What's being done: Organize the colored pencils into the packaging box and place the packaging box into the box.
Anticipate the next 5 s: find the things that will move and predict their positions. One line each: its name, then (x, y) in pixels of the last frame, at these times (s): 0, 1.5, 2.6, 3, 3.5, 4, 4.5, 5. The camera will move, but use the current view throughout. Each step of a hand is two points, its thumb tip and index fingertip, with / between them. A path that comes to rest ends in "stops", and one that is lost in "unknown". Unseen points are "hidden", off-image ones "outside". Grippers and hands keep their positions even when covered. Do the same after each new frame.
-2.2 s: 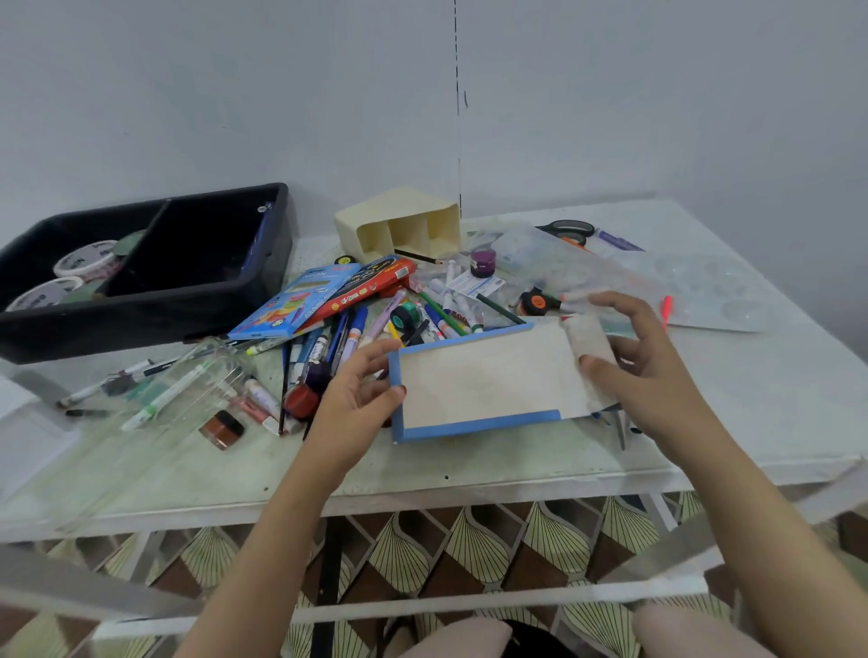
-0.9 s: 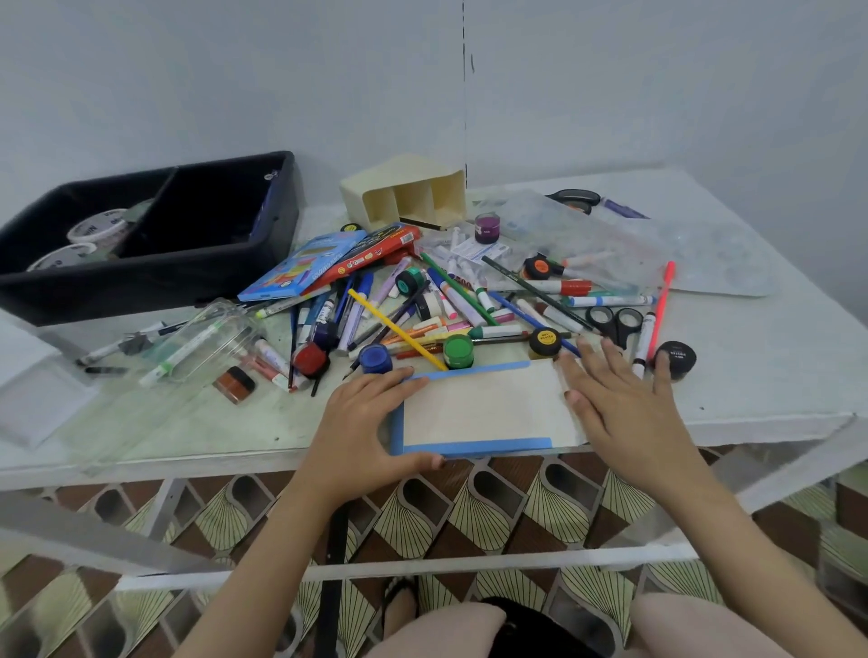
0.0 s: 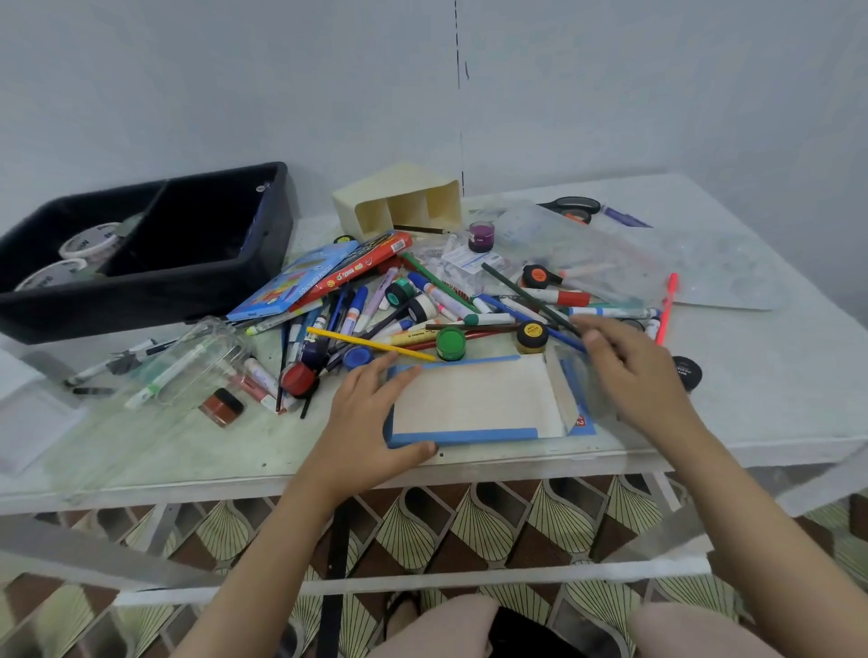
dark green pencil: (532, 297) (478, 291) (425, 306) (476, 319) (483, 318) (480, 288) (483, 296) (475, 306)
blue pencil: (545, 327) (539, 318) (542, 296) (494, 354) (491, 358) (478, 326) (477, 322) (473, 328)
neon pink pencil: (666, 315) (666, 315) (666, 315) (666, 315) (666, 315) (666, 315) (664, 323) (621, 242)
left hand: (438, 440)/(420, 361) (483, 305)/(519, 303) (444, 310)/(474, 304) (499, 344)/(544, 341) (518, 351)/(570, 368) (503, 316)/(549, 322) (501, 312)/(543, 313) (494, 312)/(541, 323)
right hand: (586, 327)/(565, 316) (588, 344)/(587, 346) (596, 222)/(596, 209) (487, 272)/(496, 263) (491, 279)/(483, 273) (658, 262)/(652, 269) (654, 322)/(671, 327) (634, 256)/(617, 243)

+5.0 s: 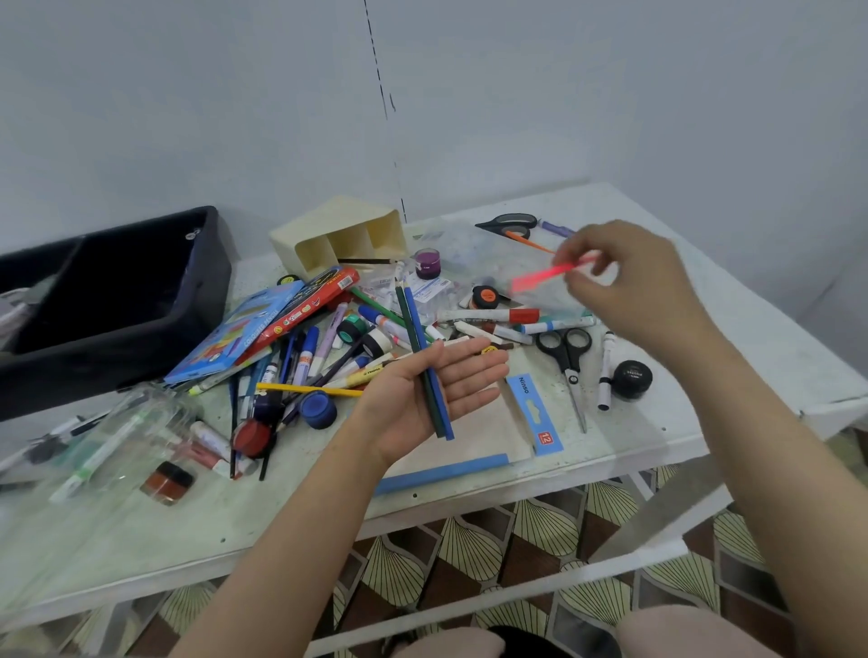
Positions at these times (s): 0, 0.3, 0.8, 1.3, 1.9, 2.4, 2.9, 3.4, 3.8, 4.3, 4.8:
dark green pencil: (420, 361) (417, 370) (406, 382) (362, 386) (314, 384) (323, 385) (342, 370) (370, 386) (383, 399) (379, 409) (375, 412)
blue pencil: (429, 362) (426, 372) (415, 384) (372, 386) (322, 384) (331, 383) (350, 369) (378, 390) (392, 402) (389, 412) (385, 417)
neon pink pencil: hidden (456, 357) (400, 368) (347, 344) (302, 375) (312, 373) (333, 358) (355, 385) (353, 393) (346, 413) (333, 425)
brown pencil: (434, 357) (434, 357) (434, 357) (434, 357) (387, 354) (381, 265) (369, 361) (403, 383) (410, 391) (406, 404) (402, 409)
left hand: (448, 342)/(495, 347) (444, 349)/(490, 362) (442, 391)/(478, 384) (397, 389)/(438, 375) (350, 376)/(379, 352) (355, 371)/(389, 355) (371, 358)/(407, 338) (405, 392)/(446, 380) (422, 399)/(474, 414) (424, 416)/(474, 434) (419, 418)/(472, 433)
right hand: (572, 274)/(555, 263) (483, 342)/(467, 353) (469, 295)/(461, 270) (412, 290)/(406, 282) (386, 358)/(383, 360) (391, 263)/(374, 251) (399, 406)/(390, 408) (397, 328)/(393, 272) (395, 336)/(383, 284) (394, 335)/(376, 306) (391, 339)/(372, 276)

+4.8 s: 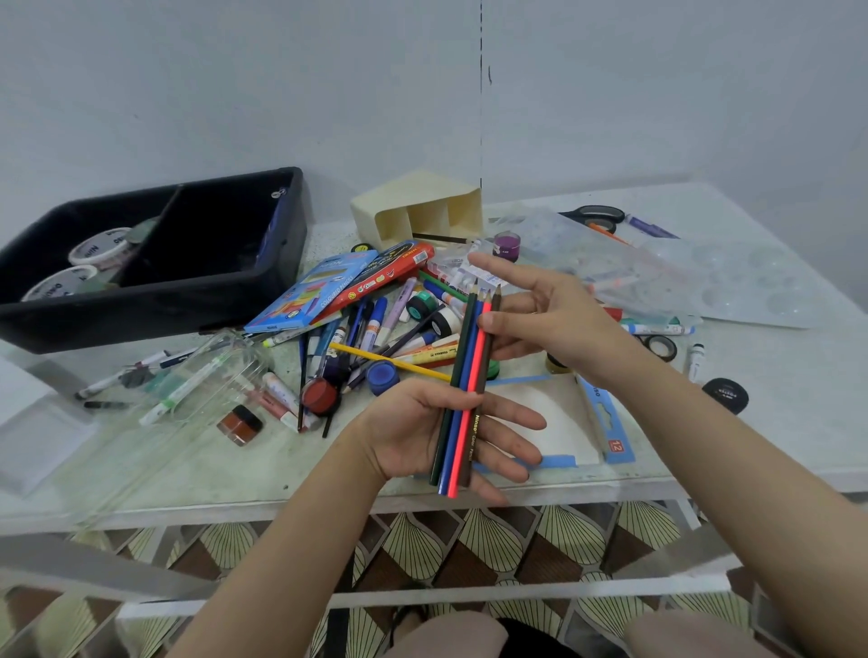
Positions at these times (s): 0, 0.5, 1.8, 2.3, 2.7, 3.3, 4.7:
dark green pencil: (453, 391) (449, 395) (510, 359) (517, 411) (505, 414) (514, 420) (508, 441)
blue pencil: (462, 397) (460, 401) (520, 391) (523, 422) (507, 431) (505, 440) (507, 448)
neon pink pencil: (471, 399) (470, 394) (528, 398) (533, 424) (521, 433) (525, 441) (514, 455)
brown pencil: (480, 392) (478, 393) (537, 402) (547, 427) (535, 438) (539, 445) (576, 460)
left hand: (500, 404)/(551, 429) (501, 407)/(548, 423) (450, 468)/(429, 380) (448, 466)/(434, 388) (451, 464)/(438, 390) (449, 461)/(455, 412) (454, 461)/(454, 416)
right hand: (476, 320)/(465, 253) (482, 314)/(469, 284) (584, 340)/(582, 328) (597, 384)/(589, 372) (586, 400)/(585, 395) (590, 426)/(595, 422) (598, 436)/(558, 420)

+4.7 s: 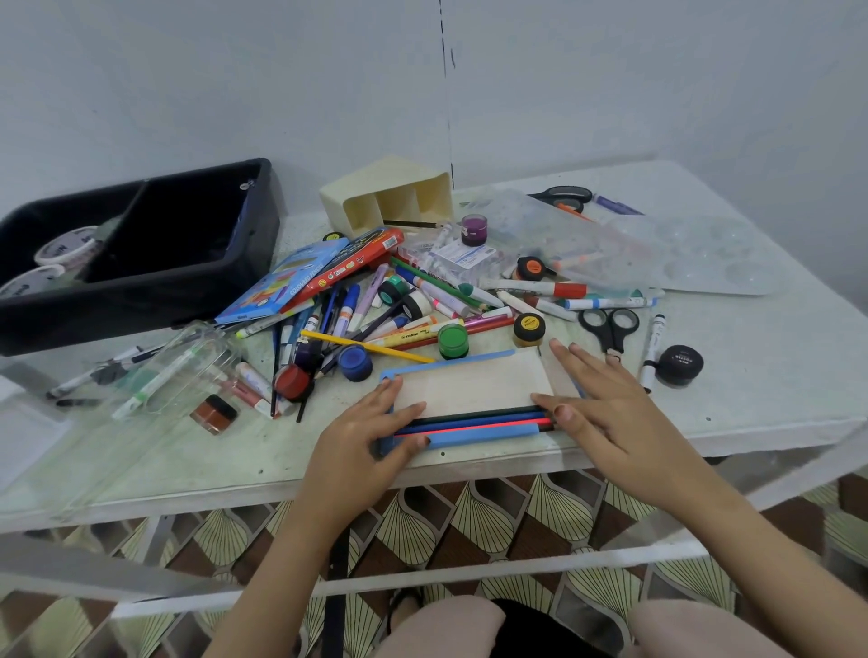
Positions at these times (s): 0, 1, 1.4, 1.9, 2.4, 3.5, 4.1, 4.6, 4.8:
bright green pencil: (434, 282) (434, 281) (449, 260) (403, 327) (345, 352) (397, 332) (376, 340) (371, 342) (369, 345)
yellow pencil: (368, 347) (368, 347) (368, 347) (368, 347) (368, 345) (398, 335) (382, 340) (378, 342) (376, 345)
red pencil: (454, 332) (454, 332) (454, 332) (454, 332) (454, 332) (454, 332) (454, 332) (450, 325) (449, 308)
left hand: (424, 437)/(423, 394) (428, 431)/(424, 389) (397, 369)/(400, 328) (414, 321)/(429, 294) (343, 335)/(357, 314) (401, 318)/(425, 299) (375, 321)/(396, 299) (375, 327)/(391, 302) (373, 330)/(390, 305)
right hand: (556, 402)/(523, 393) (492, 302)/(492, 302) (502, 244)/(500, 252) (424, 229)/(418, 241) (404, 352)/(407, 346) (427, 262)/(433, 257) (497, 303)/(490, 312) (496, 302)/(496, 307) (481, 291)/(484, 285)

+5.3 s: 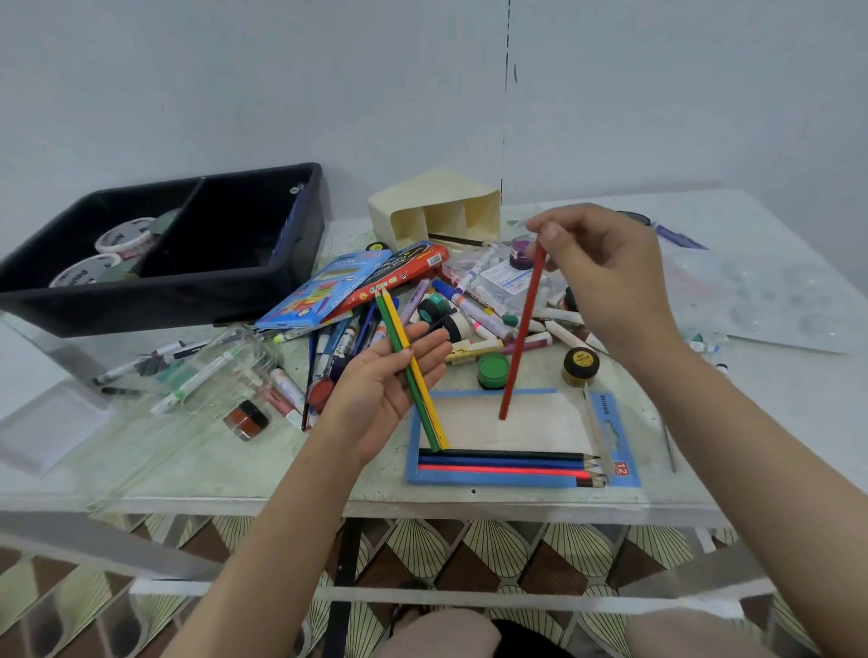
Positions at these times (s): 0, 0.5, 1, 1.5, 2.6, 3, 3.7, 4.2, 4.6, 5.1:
bright green pencil: (407, 370) (433, 387) (456, 379) (476, 313) (487, 334) (478, 359) (465, 404) (456, 424) (492, 384) (532, 382)
yellow pencil: (415, 369) (441, 390) (467, 378) (489, 304) (502, 326) (491, 362) (476, 410) (468, 435) (501, 407) (535, 397)
red pencil: (522, 330) (450, 392) (473, 381) (501, 299) (514, 324) (502, 364) (485, 418) (472, 442) (502, 412) (538, 406)
orange pencil: (634, 242) (634, 242) (634, 242) (644, 244) (528, 327) (509, 372) (496, 431) (477, 446) (511, 418) (543, 419)
left hand: (411, 352)/(431, 326) (449, 373)/(477, 350) (479, 356)/(502, 340) (495, 281)/(516, 266) (508, 299)/(533, 290) (508, 338)/(530, 324) (499, 395)/(530, 397) (498, 412)/(531, 420) (449, 364)/(472, 351) (459, 453)/(447, 375)
right hand: (545, 227)/(529, 226) (451, 285)/(456, 288) (506, 267)/(506, 277) (659, 238)/(656, 247) (533, 322)/(522, 332) (541, 303)/(523, 284) (515, 328)/(508, 305) (512, 351)/(501, 345) (560, 346)/(553, 337) (611, 367)/(601, 354)

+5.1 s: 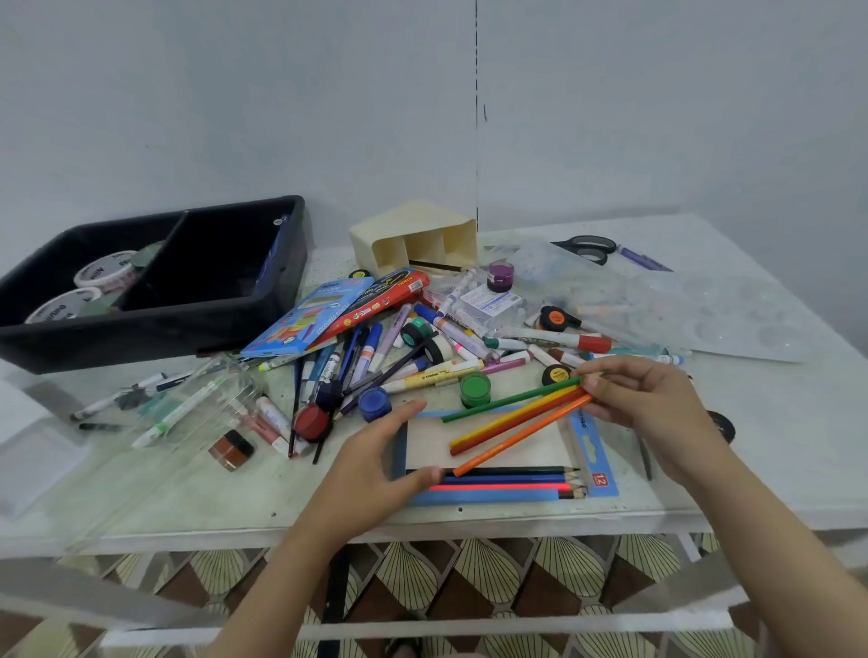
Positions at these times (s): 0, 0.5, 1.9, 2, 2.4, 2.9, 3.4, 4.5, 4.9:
bright green pencil: (513, 399) (497, 412) (483, 441) stops
yellow pencil: (515, 414) (479, 435) (481, 449) stops
red pencil: (518, 422) (479, 442) (480, 455) stops
orange pencil: (523, 434) (485, 449) (481, 462) stops
dark purple pencil: (384, 373) (384, 373) (384, 373) (384, 373) (384, 373) (384, 373) (375, 375) (278, 285) (283, 278)
black pencil: (437, 266) (437, 266) (437, 266) (437, 266) (437, 266) (437, 266) (437, 266) (434, 264) (407, 211)
left hand: (444, 471)/(431, 396) (449, 483)/(449, 416) (456, 487)/(448, 436) (456, 486)/(448, 431) (448, 483)/(437, 416) (447, 491)/(431, 419) (326, 405)/(330, 383) (274, 276)/(290, 264) (282, 271)/(303, 260)
right hand: (583, 382)/(574, 370) (546, 411)/(541, 403) (542, 457)/(529, 422) (542, 456)/(526, 412) (544, 459)/(525, 405) (508, 421)/(505, 407) (406, 339)/(393, 336) (448, 259)/(454, 262) (409, 180)/(408, 176)

